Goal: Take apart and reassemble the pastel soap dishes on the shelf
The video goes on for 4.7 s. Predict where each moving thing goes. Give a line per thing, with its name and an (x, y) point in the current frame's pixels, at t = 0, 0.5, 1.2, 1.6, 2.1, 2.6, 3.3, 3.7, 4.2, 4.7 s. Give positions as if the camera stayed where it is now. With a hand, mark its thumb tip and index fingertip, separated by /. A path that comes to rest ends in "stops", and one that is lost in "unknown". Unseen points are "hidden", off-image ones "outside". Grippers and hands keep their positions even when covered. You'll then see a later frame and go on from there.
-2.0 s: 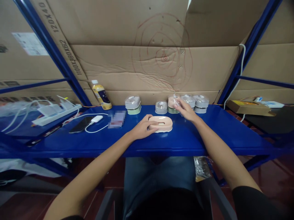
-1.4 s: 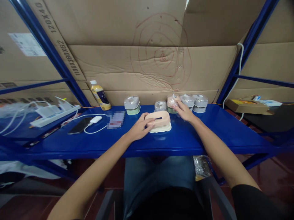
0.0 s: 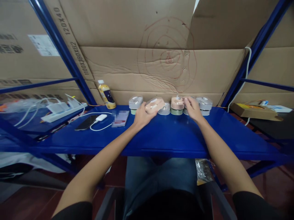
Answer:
pink soap dish: (155, 106) (164, 101) stops
gray soap dish: (136, 102) (136, 102) (138, 102) (148, 101) (165, 123) (161, 116) (162, 124) (165, 124) (163, 123) (151, 111)
clear soap dish lid: hidden hidden hidden (148, 99) (164, 120) (179, 107) (167, 115) (165, 121) (163, 122) hidden
left hand: (157, 112)/(147, 103) (168, 101)/(158, 99) (142, 104)/(130, 99) (148, 107)/(144, 96) (162, 132)/(164, 113) (156, 119)/(158, 118) (160, 130)/(162, 117) (162, 133)/(161, 112) (158, 132)/(161, 118) (150, 116)/(149, 112)
right hand: (183, 99)/(179, 100) (187, 97)/(182, 102) (185, 98)/(181, 104) (177, 104)/(177, 105) (165, 129)/(162, 113) (175, 110)/(176, 104) (167, 123)/(165, 111) (165, 130)/(160, 116) (165, 128)/(164, 111) (167, 114)/(167, 111)

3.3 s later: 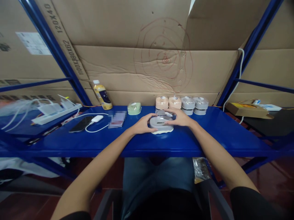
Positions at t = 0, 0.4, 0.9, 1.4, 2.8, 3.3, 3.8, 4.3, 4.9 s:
gray soap dish: (160, 124) (163, 124) (161, 124) (148, 112) (149, 109) stops
green soap dish: (134, 109) (134, 109) (134, 109) (134, 109) (160, 124) (160, 121) (159, 124) (162, 124) (162, 124)
clear soap dish lid: (164, 116) (163, 122) (161, 122) hidden hidden hidden hidden hidden hidden
clear soap dish lid: hidden hidden hidden hidden (162, 118) (177, 106) (176, 107) (162, 122) (162, 122)
left hand: (158, 130)/(159, 117) (160, 134)/(158, 112) (156, 133)/(158, 118) (148, 117)/(146, 112) (158, 134)/(158, 114) (156, 124)/(158, 122) (155, 129)/(157, 124) (162, 133)/(155, 111) (162, 132)/(156, 112)
right hand: (165, 124)/(162, 111) (162, 131)/(158, 117) (163, 128)/(162, 111) (165, 115)/(165, 112) (164, 129)/(159, 113) (173, 109)/(173, 105) (172, 112)/(170, 104) (164, 132)/(156, 118) (165, 132)/(157, 118)

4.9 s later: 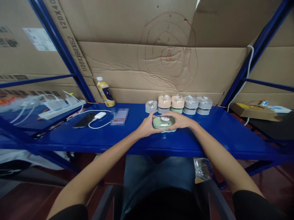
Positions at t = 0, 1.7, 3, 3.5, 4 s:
pink soap dish: (164, 101) (160, 101) (149, 101) stops
gray soap dish: (151, 107) (149, 110) (136, 109) stops
green soap dish: (164, 123) (148, 100) (136, 100) stops
gray soap dish: (164, 110) (160, 110) (148, 110) stops
pink soap dish: (178, 101) (173, 101) (162, 101) stops
green soap dish: (177, 111) (172, 111) (161, 111) stops
gray soap dish: (192, 102) (187, 101) (176, 101) stops
gray soap dish: (190, 111) (186, 111) (175, 111) stops
gray soap dish: (205, 103) hidden (165, 121) (166, 124) (163, 115)
gray soap dish: (204, 111) hidden (188, 108) stops
clear soap dish lid: hidden hidden (165, 118) (166, 122) (187, 110)
left hand: (164, 131)/(158, 111) (144, 98)/(143, 99) (162, 129)/(163, 109) (167, 134)/(165, 111) (160, 119)/(161, 117)

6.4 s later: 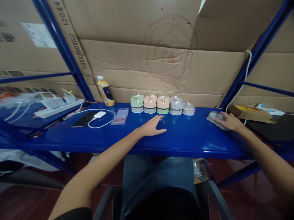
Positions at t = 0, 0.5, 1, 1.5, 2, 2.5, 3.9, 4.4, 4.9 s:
gray soap dish: (218, 120) (198, 109) (203, 109) stops
gray soap dish: (188, 109) (188, 109) (188, 111) (173, 128) (168, 116) (170, 125) (189, 128) (190, 109) (189, 108)
clear soap dish lid: hidden hidden hidden (171, 124) (186, 114) (188, 111) (189, 126) hidden hidden
left hand: (166, 131)/(164, 118) (166, 132)/(165, 119) (166, 132)/(165, 120) (166, 138)/(165, 113) (162, 123)/(163, 120) (163, 128)/(165, 124) (161, 126)/(161, 116) stops
right hand: (213, 119)/(219, 114) (199, 105)/(204, 105) (183, 118)/(186, 111) (173, 132)/(169, 115) (181, 120)/(182, 111) (182, 117)/(182, 106) (193, 137)/(190, 121) (185, 110)/(188, 104) (172, 105)/(180, 98)

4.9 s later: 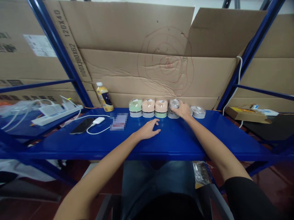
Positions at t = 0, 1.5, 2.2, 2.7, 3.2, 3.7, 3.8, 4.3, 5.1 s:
pink soap dish: (161, 106) (161, 106) (161, 106) (161, 106) (161, 106) (161, 106) (161, 106) (161, 106) (164, 127)
gray soap dish: (174, 106) (156, 113) (165, 126) (165, 127) (171, 116) (198, 106) (197, 106) (199, 106) (199, 106)
clear soap dish lid: hidden (184, 111) (168, 120) (164, 125) (171, 114) hidden hidden hidden hidden
left hand: (161, 130)/(161, 122) (151, 115)/(151, 117) (163, 135)/(161, 119) (165, 136)/(160, 118) (161, 128)/(158, 115) (161, 126)/(158, 117) (161, 126)/(158, 117) (160, 127)/(158, 118) (159, 130)/(158, 116)
right hand: (171, 108)/(178, 101) (179, 112)/(180, 107) (169, 130)/(164, 114) (165, 137)/(159, 120) (172, 122)/(171, 107) (192, 107)/(202, 103) (191, 107)/(202, 103) (165, 113)/(168, 100) (175, 134)/(166, 119)

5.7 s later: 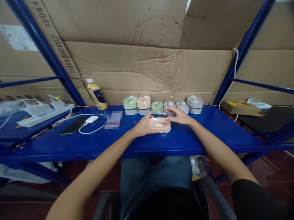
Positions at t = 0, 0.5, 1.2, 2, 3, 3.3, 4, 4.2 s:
pink soap dish: (159, 125) (150, 111) (161, 123) (174, 101) (183, 102) stops
clear soap dish lid: (167, 112) (175, 109) (162, 119) (174, 99) hidden hidden hidden hidden
left hand: (160, 133)/(157, 114) (148, 115)/(149, 116) (160, 133)/(156, 113) (157, 123)/(151, 110) (155, 123)/(153, 112) stops
right hand: (165, 120)/(162, 110) (172, 111)/(173, 107) (161, 128)/(159, 114) (173, 108)/(178, 98) (164, 115)/(166, 107) (174, 105)/(178, 98) (180, 101)/(187, 97) (181, 102)/(187, 99)

